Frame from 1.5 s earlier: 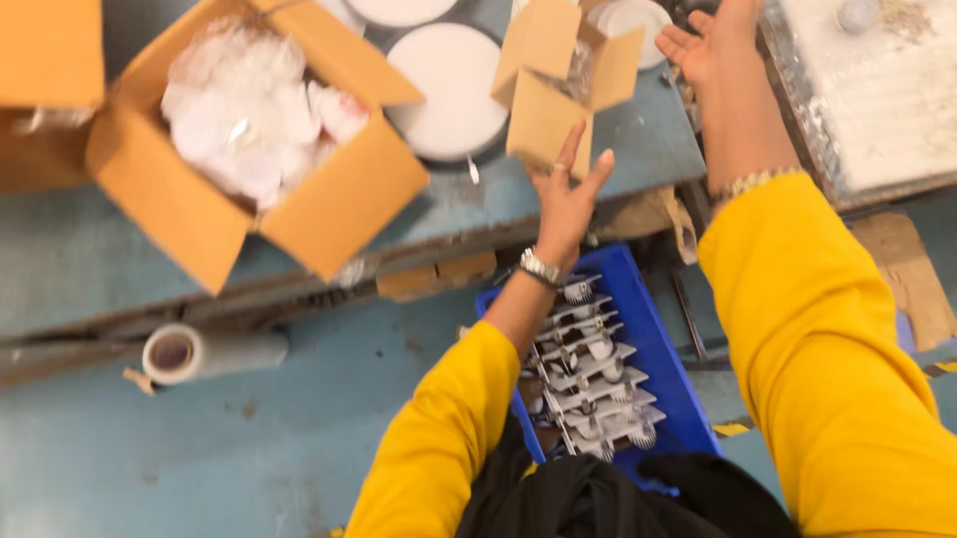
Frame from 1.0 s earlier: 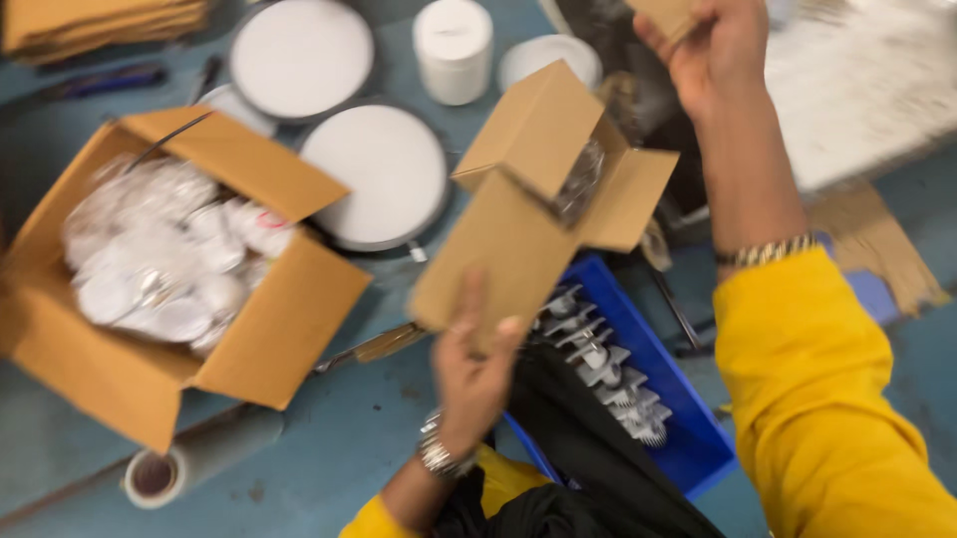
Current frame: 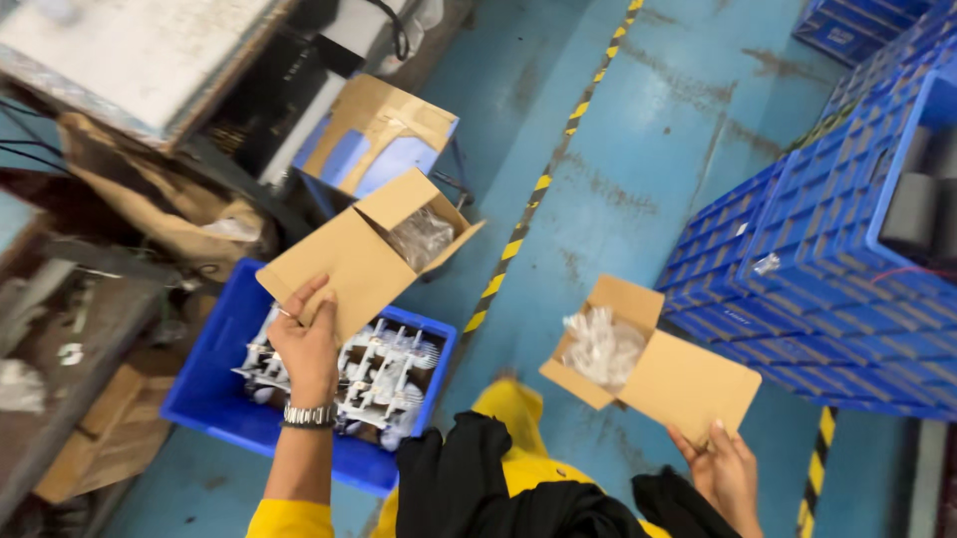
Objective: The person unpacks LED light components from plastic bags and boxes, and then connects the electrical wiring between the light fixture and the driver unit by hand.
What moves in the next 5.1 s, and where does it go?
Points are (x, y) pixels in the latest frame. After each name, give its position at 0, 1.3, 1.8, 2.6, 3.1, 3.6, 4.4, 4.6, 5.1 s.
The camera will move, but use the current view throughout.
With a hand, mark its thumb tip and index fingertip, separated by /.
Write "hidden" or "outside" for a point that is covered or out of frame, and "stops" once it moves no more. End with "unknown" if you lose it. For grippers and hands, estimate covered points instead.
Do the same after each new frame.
small cardboard box: (396, 244) (661, 23) outside outside outside stops
small cardboard box with plastic packing: (628, 356) (803, 60) (896, 25) stops
clear plastic bag: (422, 236) outside outside outside (822, 75) (702, 55) (714, 120) (702, 138) (705, 125)
left hand: (333, 298)/(323, 278) outside outside outside (760, 36)/(761, 47) (677, 55)/(678, 70) (686, 99)/(679, 107) (664, 118)/(662, 126) (667, 93)/(667, 101)
right hand: (716, 421)/(700, 410) outside outside outside (831, 42)/(806, 47) (711, 20)/(706, 20) (726, 92)/(720, 95) (722, 110)/(715, 112) (727, 88)/(720, 90)

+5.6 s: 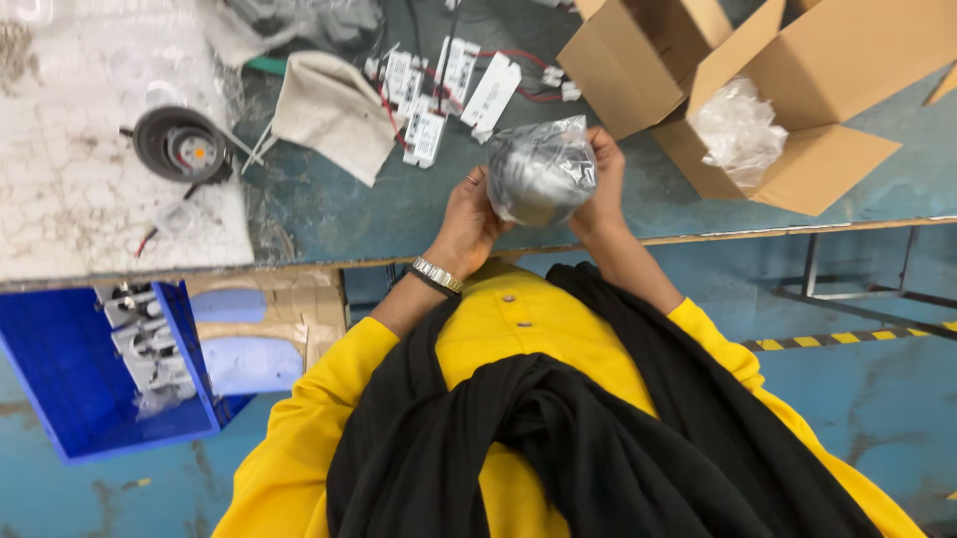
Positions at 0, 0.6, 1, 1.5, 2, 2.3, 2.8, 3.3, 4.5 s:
clear plastic bag: (541, 172) (572, 193) (743, 233) outside (788, 264) (869, 271) (740, 121) (579, 63) (488, 110)
round black LED light fixture: (538, 176) (575, 202) (747, 248) outside (810, 264) (935, 258) (811, 103) (591, 58) (484, 90)
white LED driver with wires: (490, 94) (490, 94) (512, 170) (597, 258) (869, 152) outside (675, 150) hidden hidden
left hand: (497, 176)/(507, 169) (552, 152)/(553, 143) (509, 175)/(555, 122) (592, 294)/(633, 246) (894, 190)/(906, 101) outside (651, 60)/(660, 57) (572, 64)/(562, 30) (458, 126)/(455, 71)
right hand: (563, 147)/(565, 146) (618, 217)/(602, 180) (742, 228)/(705, 201) (872, 252)/(854, 198) (854, 257)/(849, 222) outside/(946, 190) (909, 59)/(819, 31) (625, 8)/outside (554, 121)/(520, 103)

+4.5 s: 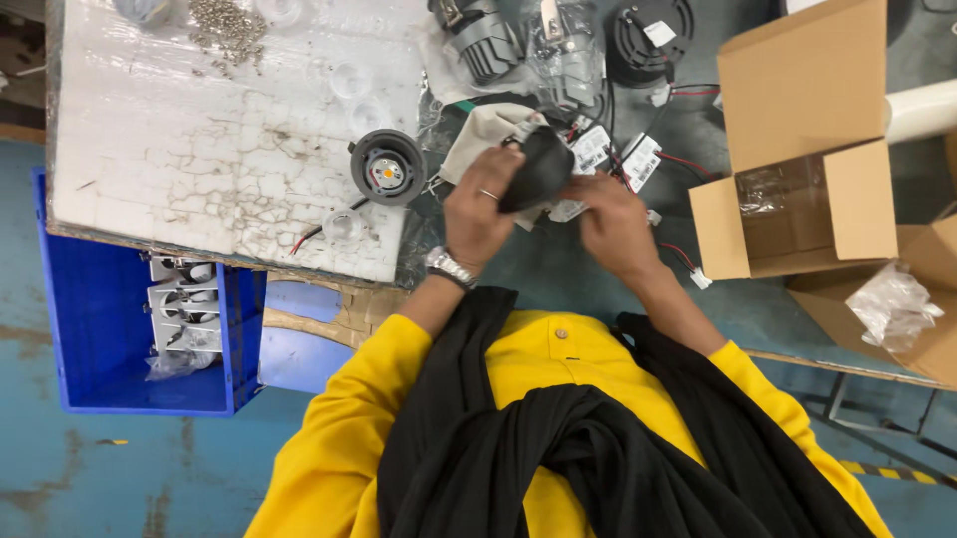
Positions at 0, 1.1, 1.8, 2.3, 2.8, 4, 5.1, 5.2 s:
small cardboard box: (788, 202) (775, 145) (733, 157) stops
clear plastic bag: (531, 179) (447, 166) stops
round black LED light fixture: (534, 167) (462, 174) stops
small clear zip bag: (766, 191) (733, 152) (596, 201) (554, 209) (557, 237) (560, 162) (484, 143) (451, 160)
left hand: (507, 198)/(518, 156) (687, 222)/(711, 170) (578, 200)/(580, 180) (562, 209)/(533, 218) (550, 222)/(554, 225) (537, 145)/(533, 149) (442, 125)/(445, 131) (411, 126)/(414, 130)
right hand: (592, 212)/(565, 190) (747, 174)/(763, 169) (619, 197)/(626, 150) (575, 204)/(578, 178) (574, 228)/(570, 221) (614, 160)/(591, 170) (600, 205)/(588, 173) (605, 195)/(596, 172)

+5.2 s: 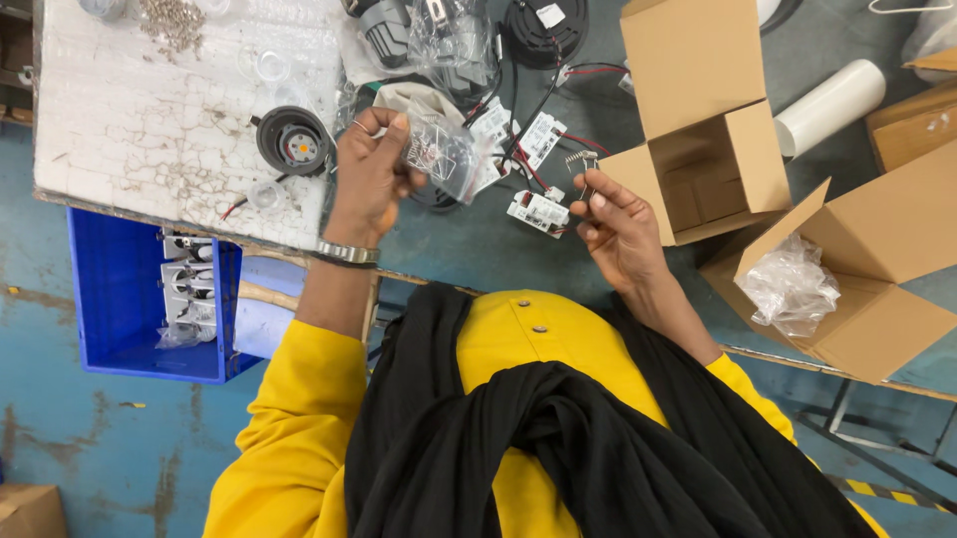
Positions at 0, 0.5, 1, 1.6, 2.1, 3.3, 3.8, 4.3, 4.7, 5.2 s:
clear plastic bag: (434, 158) (434, 158) (434, 158) (434, 158) (434, 158) (434, 158) (434, 158) (531, 166) (540, 179) (533, 185)
round black LED light fixture: (437, 182) (437, 182) (437, 182) (437, 182) (437, 182) (437, 182) (437, 182) (534, 166) (539, 184) (536, 190)
small clear zip bag: (444, 154) (536, 120) (636, 112) (309, 228) (213, 279) hidden hidden hidden hidden hidden
metal spring clip: (583, 167) (600, 156) (647, 178) (666, 138) (607, 144) (555, 261) (566, 215) (564, 196) (546, 232) (554, 235)
left hand: (407, 118)/(410, 122) (547, 117)/(541, 107) (609, 69)/(601, 71) (257, 214)/(248, 204) (210, 290)/(213, 267) (547, 258)/(543, 277) (542, 209)/(538, 191) (530, 215)/(537, 139) (525, 237)/(551, 194) (499, 241)/(556, 194)
right hand: (594, 200)/(588, 177) (596, 177)/(596, 164) (649, 175)/(681, 142) (666, 143)/(671, 131) (625, 163)/(624, 147) (566, 262)/(565, 252) (566, 234)/(568, 216) (575, 197)/(571, 189) (555, 234)/(552, 227) (550, 248)/(546, 241)

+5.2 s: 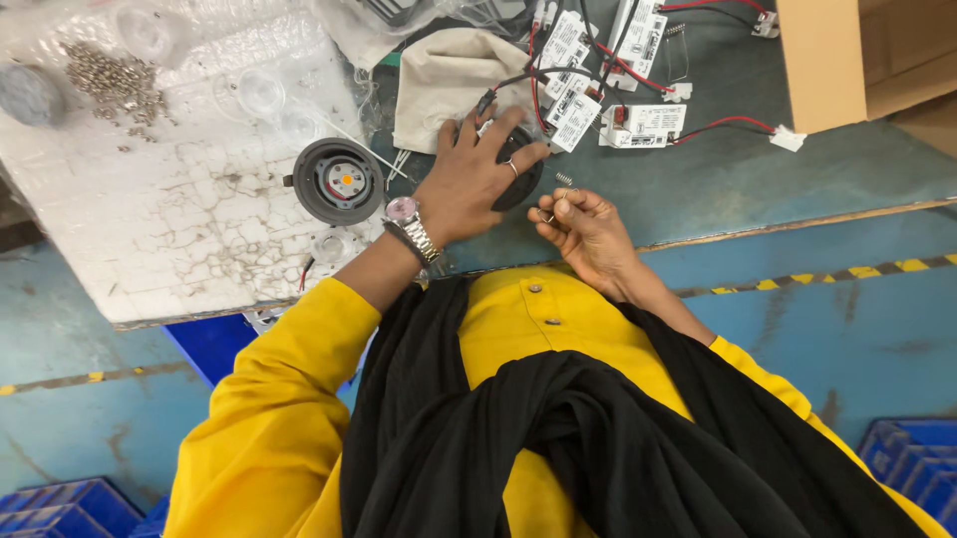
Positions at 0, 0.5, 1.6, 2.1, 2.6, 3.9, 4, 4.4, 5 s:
clear plastic bag: (516, 149) (549, 174) (522, 178) (529, 188) (538, 191) (528, 195) (529, 195) (535, 202) (511, 158)
round black LED light fixture: (508, 167) (532, 215) (516, 212) (522, 221) (524, 226) (518, 229) (519, 230) (518, 234) (498, 196)
metal spring clip: (561, 191) (561, 232) (555, 250) (546, 229) (545, 232) (540, 235) (542, 237) (537, 244) (507, 181)
left hand: (502, 220)/(545, 150) (537, 261)/(549, 184) (544, 232)/(532, 197) (540, 233)/(538, 208) (543, 269)/(539, 205) (531, 267)/(534, 208) (532, 268)/(534, 209) (529, 270)/(531, 211) (504, 208)/(491, 151)
right hand: (561, 207)/(555, 201) (569, 243)/(562, 236) (560, 251)/(551, 251) (556, 238)/(555, 233) (564, 237)/(561, 230) (555, 235)/(543, 223) (561, 240)/(547, 227) (556, 252)/(541, 234) (530, 220)/(535, 160)

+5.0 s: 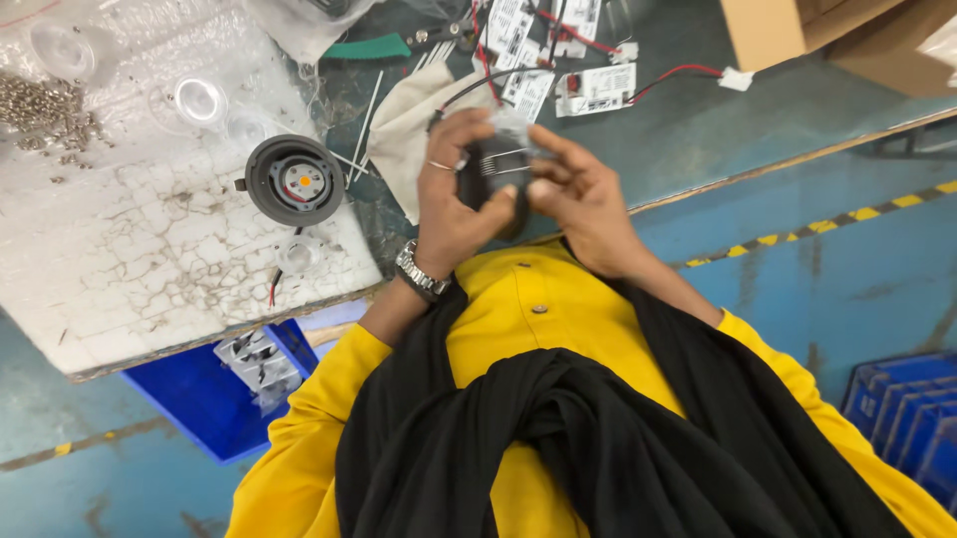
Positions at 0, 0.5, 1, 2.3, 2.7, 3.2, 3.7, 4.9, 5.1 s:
clear plastic bag: (508, 138) (528, 134) (484, 128) hidden hidden hidden hidden hidden hidden
round black LED light fixture: (498, 179) (530, 193) (517, 157) (498, 139) (487, 146) (459, 147) (448, 156) (515, 141) (536, 169)
metal spring clip: (616, 18) (616, 18) (616, 18) (616, 18) (616, 18) (616, 18) (538, 41) (583, 211) (589, 207)
left hand: (506, 191)/(486, 132) (498, 142)/(499, 103) (467, 143)/(466, 124) (433, 126)/(471, 85) (430, 163)/(471, 105) (451, 145)/(466, 117) (480, 115)/(476, 88) (510, 185)/(564, 139) (511, 220)/(576, 142)
right hand: (533, 200)/(533, 135) (579, 167)/(588, 117) (495, 99)/(491, 93) (502, 199)/(527, 97) (670, 100)/(686, 72) outside (549, 72)/(551, 40) (577, 228)/(579, 207) (579, 227)/(584, 215)

